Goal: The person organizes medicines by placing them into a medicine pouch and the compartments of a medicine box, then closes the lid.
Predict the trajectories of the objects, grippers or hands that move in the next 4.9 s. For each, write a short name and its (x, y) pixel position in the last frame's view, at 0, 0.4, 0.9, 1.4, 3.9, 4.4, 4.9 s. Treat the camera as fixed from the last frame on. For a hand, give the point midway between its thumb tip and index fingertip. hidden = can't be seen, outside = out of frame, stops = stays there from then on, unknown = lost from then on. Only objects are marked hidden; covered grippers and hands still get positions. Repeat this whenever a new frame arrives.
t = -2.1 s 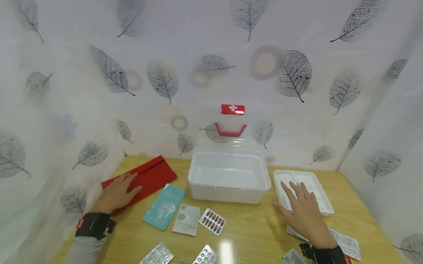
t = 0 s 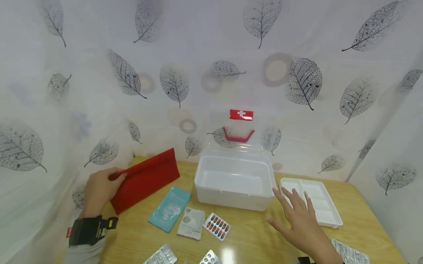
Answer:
red medicine pouch: (145, 180) (146, 185) (149, 191) (150, 193) (161, 195) (164, 199) (164, 203)
left hand: (124, 175) (133, 184) (140, 179) (136, 178) (144, 183) (147, 185) (148, 187)
right hand: (270, 205) (264, 199) (253, 198) (251, 200) unknown

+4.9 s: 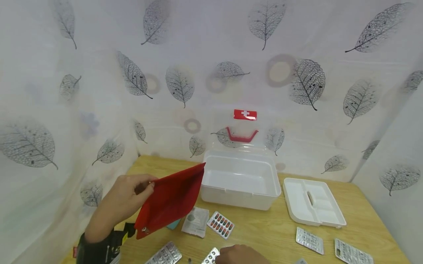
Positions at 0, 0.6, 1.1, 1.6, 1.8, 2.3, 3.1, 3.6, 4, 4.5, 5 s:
red medicine pouch: (171, 199) (170, 201) (167, 204) (166, 220) (169, 221) (170, 222) (169, 212) stops
blister pack of orange and white capsules: hidden (200, 235) (183, 213) (178, 222) (176, 227) (177, 232) (178, 218) stops
left hand: (156, 184) (158, 187) (157, 191) (161, 200) (164, 201) (165, 202) (159, 192) stops

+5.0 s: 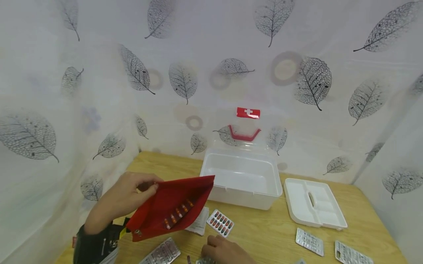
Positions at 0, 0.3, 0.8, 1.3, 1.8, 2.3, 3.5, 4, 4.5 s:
blister pack of orange and white capsules: (178, 214) (180, 213) (183, 214) (178, 216) (178, 224) (176, 228) (183, 217) stops
silver blister pack of round tablets: (205, 261) (207, 252) (203, 218) (192, 220) hidden hidden (174, 215) stops
left hand: (161, 186) (163, 185) (168, 186) (167, 189) (169, 192) (169, 193) (162, 187) stops
right hand: outside (203, 251) (198, 220) (188, 222) (184, 225) (179, 226) (190, 263) unknown

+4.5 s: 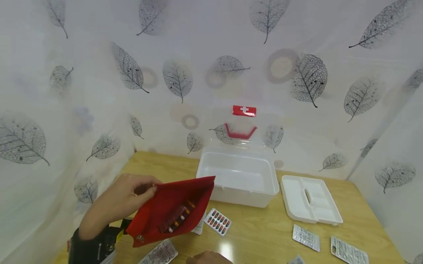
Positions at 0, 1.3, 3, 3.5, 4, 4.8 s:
blister pack of orange and white capsules: (181, 218) (179, 230) (184, 217) stops
long silver blister pack: (159, 254) (159, 254) (158, 251) hidden hidden (181, 238)
left hand: (159, 189) (169, 195) (164, 188) stops
right hand: outside (181, 221) (159, 261) unknown

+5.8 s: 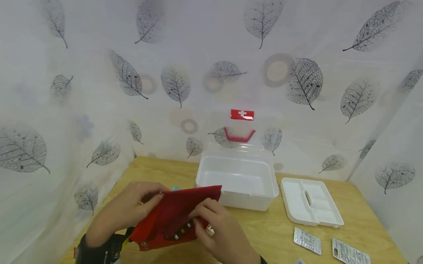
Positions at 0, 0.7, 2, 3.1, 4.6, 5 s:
red medicine pouch: (172, 216) (169, 213) (165, 213) (174, 217) (161, 213) (151, 208)
blister pack of orange and white capsules: (183, 230) (179, 225) (174, 224) (183, 228) hidden hidden
long silver blister pack: (177, 225) (172, 219) (166, 219) (175, 223) hidden hidden
white blister pack of red and dark capsules: (211, 230) (211, 230) (209, 232) (202, 230) (175, 219) (165, 211)
left hand: (169, 197) (159, 192) (155, 191) (166, 196) (151, 190) (140, 187)
right hand: (192, 222) (223, 218) (219, 234) (210, 224) (215, 212) (200, 225)

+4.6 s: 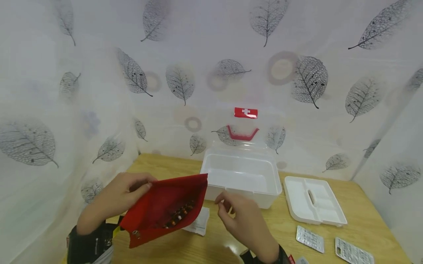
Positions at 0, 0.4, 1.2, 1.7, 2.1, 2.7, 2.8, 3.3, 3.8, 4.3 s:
red medicine pouch: (165, 208) (156, 203) (150, 201) (151, 200) (155, 202) (155, 207) (156, 207) (158, 209) (155, 207) (152, 201)
white blister pack of red and dark capsules: (181, 212) (173, 205) (167, 202) (167, 201) (171, 204) hidden hidden hidden hidden hidden
white medicine sachet: (199, 223) (199, 223) (188, 218) (190, 214) (179, 221) (157, 210) (159, 208) (154, 207) (161, 200) (157, 194)
left hand: (156, 186) (145, 183) (138, 181) (138, 181) (142, 181) (145, 184) (145, 184) (149, 185) (143, 182) (135, 178)
right hand: (219, 208) (204, 221) (200, 227) (203, 221) (197, 230) (178, 219) (176, 218) (167, 215) (194, 197) (194, 201)

